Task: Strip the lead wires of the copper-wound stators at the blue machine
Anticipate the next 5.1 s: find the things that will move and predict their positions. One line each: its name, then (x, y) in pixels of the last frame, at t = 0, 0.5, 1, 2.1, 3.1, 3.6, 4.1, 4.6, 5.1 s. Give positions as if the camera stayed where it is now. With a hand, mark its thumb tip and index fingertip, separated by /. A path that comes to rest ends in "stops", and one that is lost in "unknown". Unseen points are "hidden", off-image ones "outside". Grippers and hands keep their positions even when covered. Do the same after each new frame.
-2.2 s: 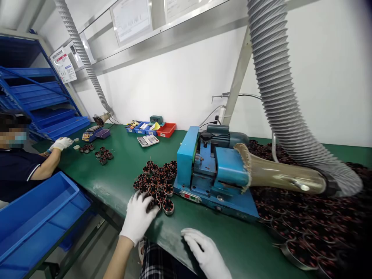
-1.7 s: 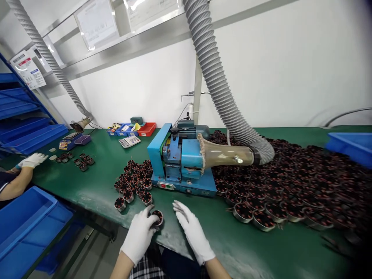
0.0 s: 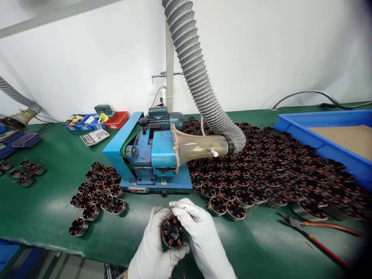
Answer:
copper-wound stator: (173, 232) (164, 205) (166, 181) (168, 226) (164, 186) (166, 184) (165, 187) (167, 210) (171, 217)
left hand: (178, 246)/(170, 213) (171, 209)/(165, 192) (172, 182)/(167, 172) (180, 246)/(171, 206) (170, 187)/(166, 176) (170, 186)/(167, 174) (170, 188)/(167, 177) (178, 216)/(169, 192) (175, 225)/(172, 198)
right hand: (171, 211)/(168, 211) (168, 199)/(165, 191) (170, 175)/(165, 174) (174, 223)/(176, 225) (168, 178)/(163, 177) (169, 176)/(163, 178) (169, 179)/(163, 179) (172, 198)/(168, 199) (170, 195)/(169, 189)

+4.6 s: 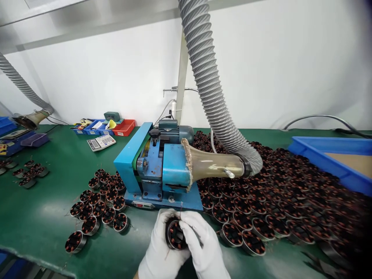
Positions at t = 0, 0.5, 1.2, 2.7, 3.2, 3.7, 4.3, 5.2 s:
copper-wound stator: (177, 234) (182, 243) (176, 211) (43, 217) (22, 189) stops
copper-wound stator: (75, 242) (75, 242) (75, 242) (75, 242) (73, 239) (140, 255) (168, 256) (182, 273)
left hand: (189, 244)/(179, 213) (185, 253)/(182, 220) (185, 217)/(175, 197) (51, 212)/(45, 211) (66, 230)/(67, 223) outside/(139, 251) (168, 239)/(169, 230) outside/(190, 252)
right hand: (183, 221)/(178, 221) (183, 217)/(180, 210) (176, 202)/(174, 196) unknown

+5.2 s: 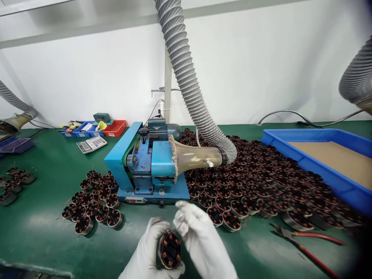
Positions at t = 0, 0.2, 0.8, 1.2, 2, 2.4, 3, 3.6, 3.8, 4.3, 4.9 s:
copper-wound stator: (170, 250) (166, 239) (164, 194) (165, 210) (167, 200) (163, 231) (167, 221) (166, 192) (167, 204) (159, 218) (168, 232)
left hand: (170, 264)/(176, 232) (168, 250)/(167, 219) (171, 195)/(163, 183) (172, 210)/(164, 196) (175, 206)/(167, 192) (172, 240)/(164, 214) (174, 228)/(163, 205) (171, 193)/(165, 182) (173, 205)/(166, 193) (171, 232)/(160, 201) (175, 242)/(167, 213)
right hand: (186, 205)/(182, 201) (200, 205)/(198, 198) (167, 185)/(161, 184) (169, 198)/(163, 195) (170, 194)/(163, 195) (182, 198)/(176, 204) (177, 193)/(175, 190) (167, 184)/(163, 184) (167, 195)/(163, 196) (174, 218)/(172, 202) (188, 198)/(184, 192)

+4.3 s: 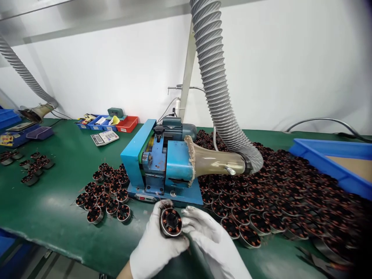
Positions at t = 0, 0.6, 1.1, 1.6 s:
copper-wound stator: (171, 222) (180, 238) (187, 236) (177, 194)
left hand: (185, 240)/(173, 204) (188, 251)/(181, 218) (192, 244)/(187, 217) (184, 201)/(177, 184)
right hand: (191, 226)/(188, 208) (208, 207)/(203, 200) (216, 196)/(214, 190) (179, 189)/(175, 185)

